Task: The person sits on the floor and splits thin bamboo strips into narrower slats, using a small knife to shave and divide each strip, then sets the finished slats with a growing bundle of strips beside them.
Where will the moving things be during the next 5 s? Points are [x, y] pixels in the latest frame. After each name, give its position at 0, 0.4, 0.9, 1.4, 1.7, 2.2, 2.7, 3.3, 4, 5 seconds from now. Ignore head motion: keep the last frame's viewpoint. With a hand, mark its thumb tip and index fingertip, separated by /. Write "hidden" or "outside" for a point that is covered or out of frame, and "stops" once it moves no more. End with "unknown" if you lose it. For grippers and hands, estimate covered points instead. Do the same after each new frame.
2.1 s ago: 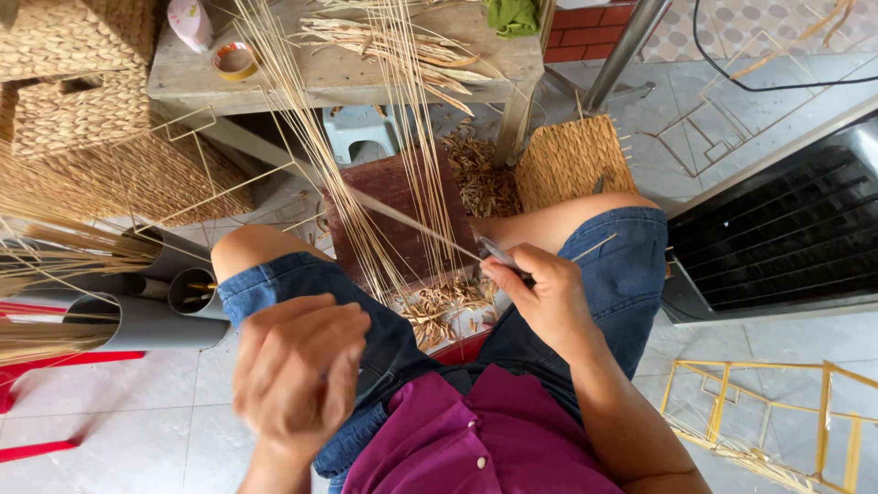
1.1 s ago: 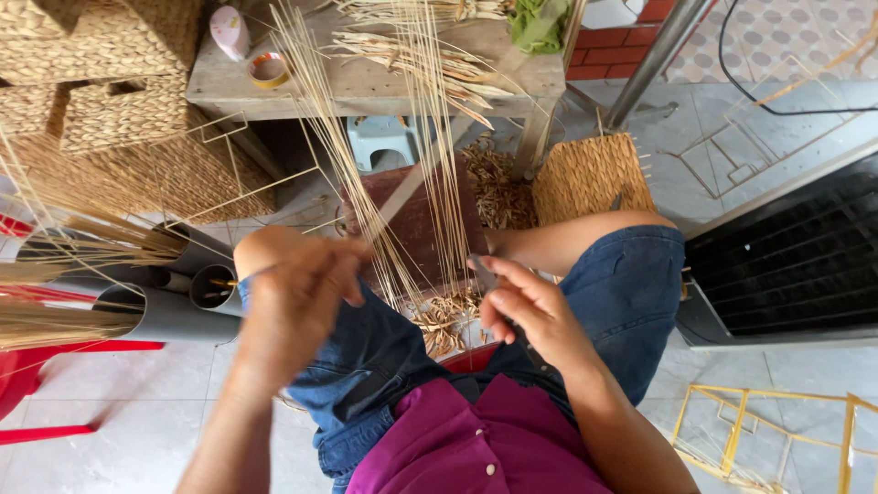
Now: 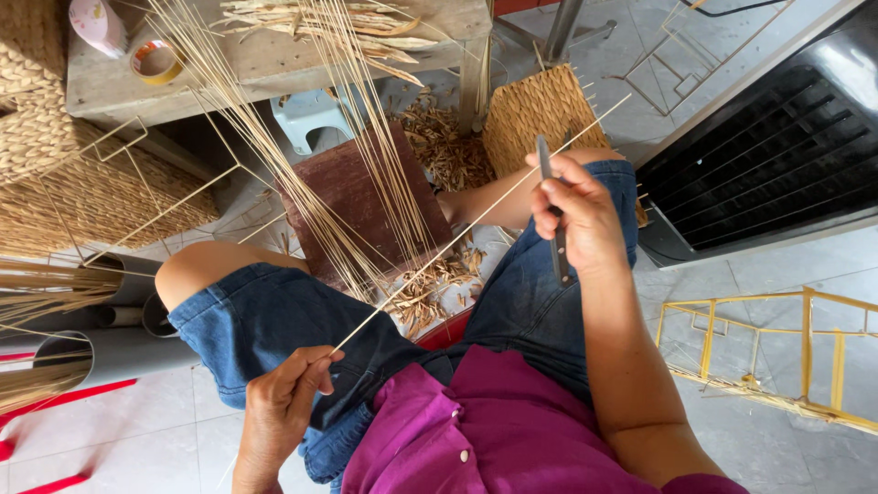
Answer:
small knife with black handle: [553, 211] [615, 190] [471, 306] [454, 303] [468, 288] [559, 210] [580, 206] [458, 299] [579, 205] [451, 303]
thin bamboo strip: [418, 272] [416, 289] [445, 238] [444, 232] [445, 239] [441, 254] [374, 240] [444, 236] [452, 256] [433, 253]
left hand: [324, 361]/[334, 352] [309, 369]/[322, 361] [372, 331]/[389, 326] [390, 319]/[396, 309] [377, 330]/[387, 321] [335, 355]/[346, 345] [340, 331]/[351, 321] [386, 315]/[396, 304] [348, 356]/[359, 346] [388, 311]/[390, 300]
right hand: [549, 185]/[536, 160] [624, 155]/[619, 129] [454, 290]/[425, 258] [434, 291]/[411, 267] [449, 269]/[425, 250] [554, 184]/[540, 161] [572, 181]/[561, 153] [439, 284]/[414, 262] [575, 181]/[562, 153] [434, 292]/[408, 269]

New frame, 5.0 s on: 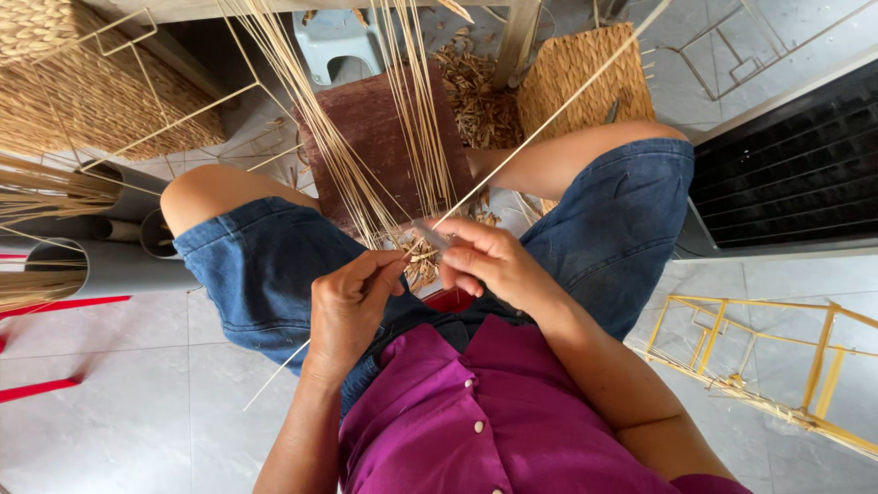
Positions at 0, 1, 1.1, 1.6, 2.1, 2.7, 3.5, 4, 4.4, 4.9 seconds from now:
small knife with black handle: [464, 266] [629, 185] [565, 207] [470, 254] [585, 192] [582, 195] [551, 230] [551, 229] [520, 194] [509, 189]
thin bamboo strip: [453, 211] [380, 194] [391, 198] [457, 194] [436, 228] [261, 176] [402, 120] [451, 100] stops
left hand: [399, 265]/[402, 254] [314, 300]/[324, 290] [335, 290]/[347, 282] [391, 278]/[404, 278] [338, 303]/[353, 300] [232, 115]/[244, 105] [371, 37]/[365, 30] [357, 122]/[339, 127] [340, 115]/[311, 114] [331, 111]/[325, 120]
right hand: [448, 252]/[424, 224] [626, 148]/[623, 113] [550, 187]/[539, 146] [451, 235]/[428, 214] [581, 161]/[573, 130] [586, 160]/[580, 142] [540, 200]/[529, 189] [538, 199]/[528, 187] [498, 167]/[503, 148] [478, 164]/[482, 165]

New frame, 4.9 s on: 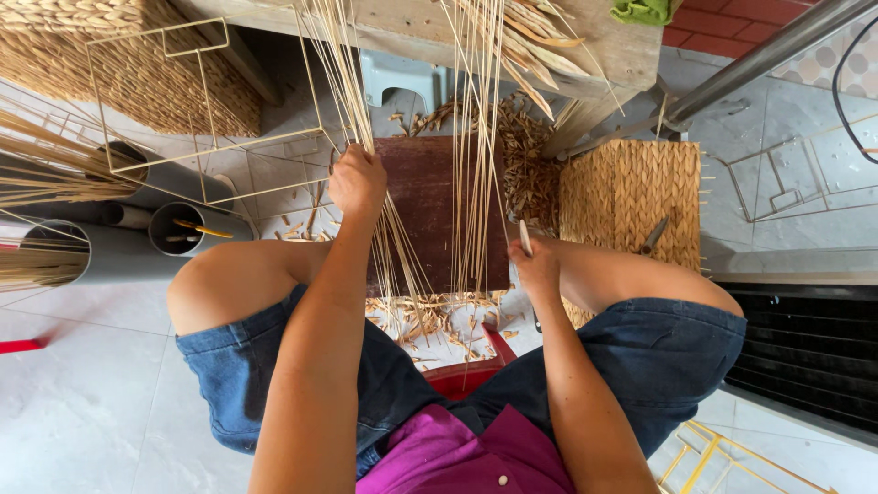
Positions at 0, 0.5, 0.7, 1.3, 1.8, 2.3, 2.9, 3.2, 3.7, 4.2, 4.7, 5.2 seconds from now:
small knife with black handle: [531, 270] [520, 267] [515, 269] [546, 284] [530, 372] [485, 381] [547, 326] [571, 304] [605, 273] [570, 295] [534, 318] [669, 263]
thin bamboo strip: hidden [372, 132] [397, 123] [396, 224] [484, 298] [495, 314] [454, 314] [504, 317] [505, 297] [458, 282] [504, 305] [503, 289]
left hand: [374, 150]/[365, 156] [384, 127]/[379, 131] [397, 111]/[396, 114] [379, 148]/[414, 140] [427, 344]/[439, 335] [413, 359]/[413, 352] [385, 355]/[383, 351] [465, 340]/[464, 333] [465, 350]/[463, 345] [398, 332]/[399, 329] [497, 335]/[496, 326] [449, 338]/[450, 333]
right hand: [506, 238]/[510, 239] [495, 242]/[501, 245] [491, 237]/[492, 238] [552, 258]/[544, 232] [525, 352]/[511, 301] [478, 346]/[462, 312] [712, 255]/[721, 222] [577, 296]/[566, 256] [606, 267]/[597, 234] [710, 246]/[712, 212] [525, 306]/[507, 275] [673, 246]/[666, 214]

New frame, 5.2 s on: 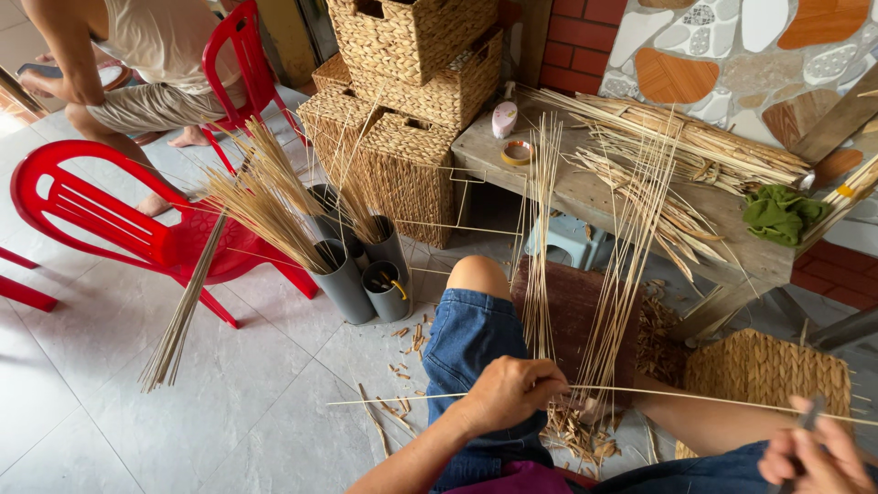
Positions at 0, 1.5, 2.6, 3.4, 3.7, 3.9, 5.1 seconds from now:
small knife with black handle: [798, 450] [842, 455] [633, 428] [715, 429] [717, 429] [714, 427] [602, 418]
thin bamboo strip: [610, 390] [600, 392] [585, 374] [575, 373] [574, 372] [574, 372] [569, 356]
left hand: [561, 384]/[561, 384] [562, 387]/[561, 386] [507, 373]/[514, 374] [479, 370]/[486, 369] stops
right hand: [804, 432]/[795, 395] [834, 440]/[827, 402] [636, 397]/[626, 367] [730, 405]/[780, 379] [730, 405]/[795, 386] [727, 404]/[789, 384] [579, 398]/[578, 359]

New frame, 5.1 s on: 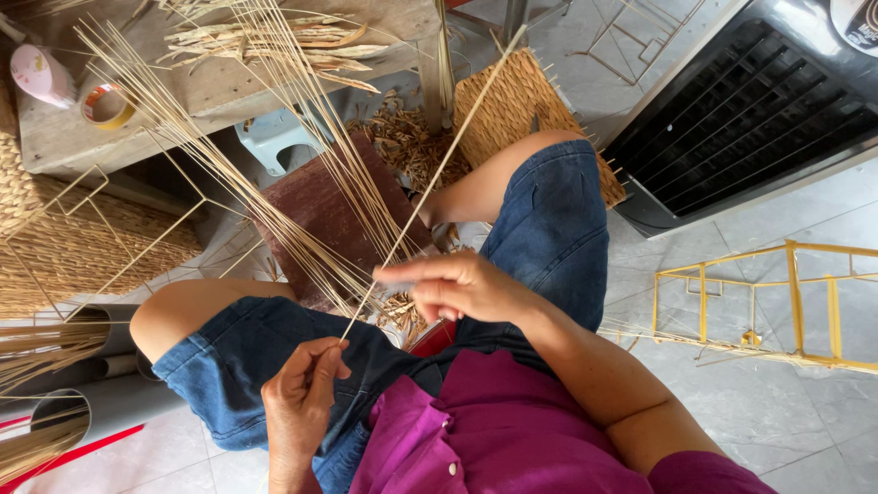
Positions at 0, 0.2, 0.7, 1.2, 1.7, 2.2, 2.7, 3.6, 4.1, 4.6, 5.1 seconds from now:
small knife with black handle: [446, 288] [472, 276] [530, 197] [533, 196] [552, 187] [546, 200] [464, 268] [432, 301] [546, 197] [448, 306] [500, 228]
thin bamboo strip: [384, 266] [375, 264] [405, 269] [412, 276] [411, 275] [362, 280] [390, 292] [414, 265] [374, 302] [404, 268] [397, 290]
left hand: [334, 352]/[340, 343] [324, 356]/[331, 346] [335, 370]/[341, 361] [341, 372]/[347, 363] [331, 376]/[337, 367] [326, 360]/[332, 350] [351, 351]/[355, 344] [374, 326]/[377, 320] [308, 374]/[311, 367] [366, 328]/[369, 322] [346, 354]/[348, 347]
right hand: [419, 292]/[387, 269] [445, 276]/[411, 248] [540, 167]/[552, 108] [539, 164]/[550, 113] [560, 152]/[575, 106] [536, 173]/[526, 136] [444, 248]/[422, 234] [415, 292]/[389, 280] [542, 166]/[526, 148] [419, 295]/[391, 275] [489, 202]/[471, 191]

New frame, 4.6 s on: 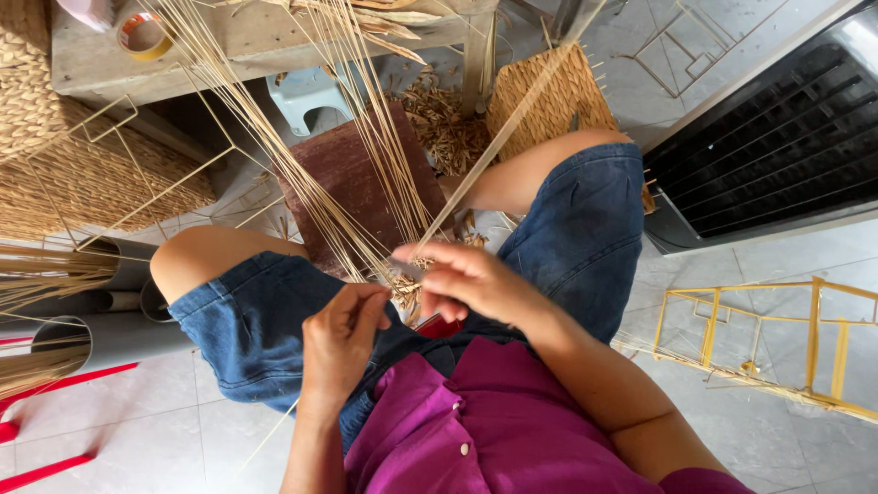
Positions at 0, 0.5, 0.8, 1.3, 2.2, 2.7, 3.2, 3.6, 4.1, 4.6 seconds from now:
small knife with black handle: [460, 288] [522, 219] [605, 188] [467, 284] [481, 236] [446, 286] [508, 226] [624, 179] [444, 288] [551, 201]
thin bamboo strip: [421, 244] [411, 265] [360, 277] [357, 285] [134, 254] [421, 247] [436, 242] [410, 251] [437, 233] [440, 249]
left hand: [376, 298]/[379, 292] [352, 320]/[355, 313] [312, 331]/[313, 322] [328, 319]/[326, 307] [124, 240]/[135, 222] [390, 285]/[406, 278] [369, 318]/[381, 313] [323, 339]/[337, 332] [399, 296]/[411, 293] [366, 327]/[380, 324]
right hand: [433, 273]/[407, 249] [516, 191]/[498, 178] [606, 148]/[596, 129] [431, 287]/[441, 279] [467, 232]/[450, 205] [434, 283]/[411, 250] [498, 203]/[478, 186] [632, 141]/[628, 117] [431, 280]/[407, 259] [545, 174]/[532, 157]

